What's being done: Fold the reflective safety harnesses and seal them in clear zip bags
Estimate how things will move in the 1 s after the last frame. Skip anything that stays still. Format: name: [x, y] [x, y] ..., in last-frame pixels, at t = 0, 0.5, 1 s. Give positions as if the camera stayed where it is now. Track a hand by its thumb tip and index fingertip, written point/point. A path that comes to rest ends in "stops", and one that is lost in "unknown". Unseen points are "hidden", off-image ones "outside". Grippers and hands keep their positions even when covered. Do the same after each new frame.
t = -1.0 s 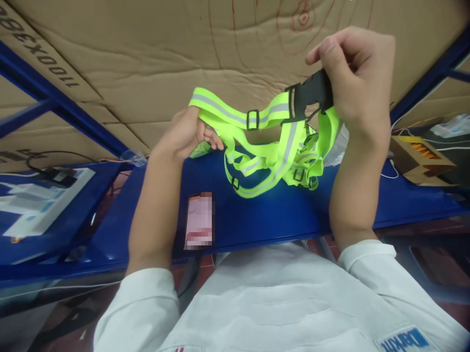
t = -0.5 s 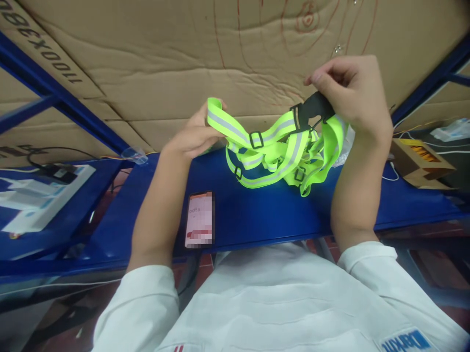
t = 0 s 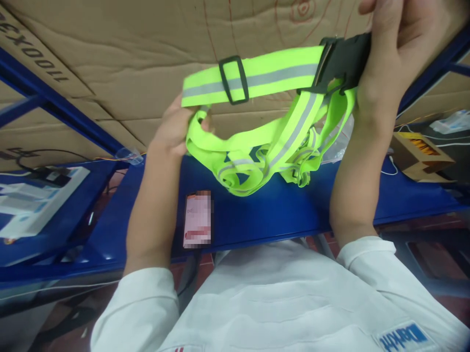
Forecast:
neon yellow reflective safety harness with black buckle: [275, 122] [266, 151] [262, 163]
right hand: outside/[350, 13] [264, 76]/[255, 93] [242, 109]/[234, 115]

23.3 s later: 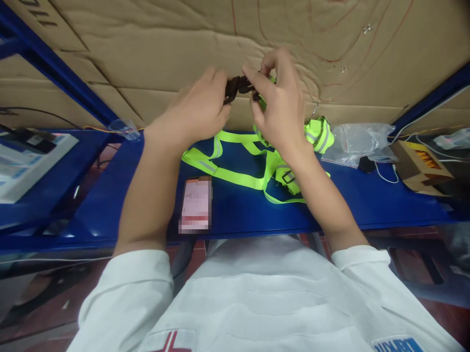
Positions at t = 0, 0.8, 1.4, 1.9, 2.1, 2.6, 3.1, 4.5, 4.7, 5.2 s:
neon yellow reflective safety harness with black buckle: [246, 147] [244, 143] [251, 119] [259, 120] [265, 117] [261, 119] [256, 128] [251, 143] [251, 149] [249, 138]
right hand: [249, 97]/[237, 70] [248, 110]/[235, 58] [272, 97]/outside [272, 63]/[253, 66] [285, 36]/[270, 50] [277, 34]/[263, 72] [265, 46]/[247, 79] [275, 57]/[261, 72] [240, 125]/[231, 77] [241, 43]/[256, 83]

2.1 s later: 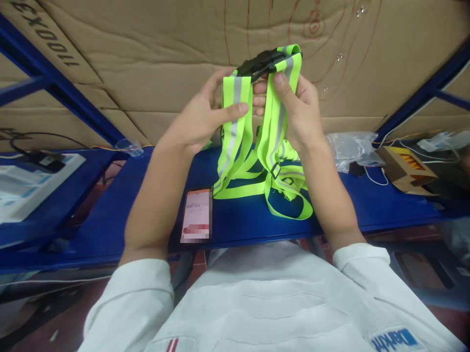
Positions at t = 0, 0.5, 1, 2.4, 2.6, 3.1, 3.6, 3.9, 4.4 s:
neon yellow reflective safety harness with black buckle: [257, 132] [254, 134] [250, 141] [246, 155] [246, 160] [244, 151] [243, 147] [241, 149] [236, 146]
left hand: [254, 112]/[245, 72] [251, 93]/[251, 95] [263, 127]/[261, 103] [265, 145]/[264, 135] [263, 153]/[260, 139] [260, 140]/[259, 127] [258, 150]/[259, 142] [261, 141]/[258, 139] [257, 142]/[255, 133]
right hand: [267, 73]/[258, 79] [261, 72]/[253, 97] [253, 78]/[240, 102] [261, 88]/[251, 98] [235, 140]/[226, 103] [234, 77]/[248, 105] [243, 65]/[253, 96] [236, 88]/[239, 98] [226, 123]/[224, 72]

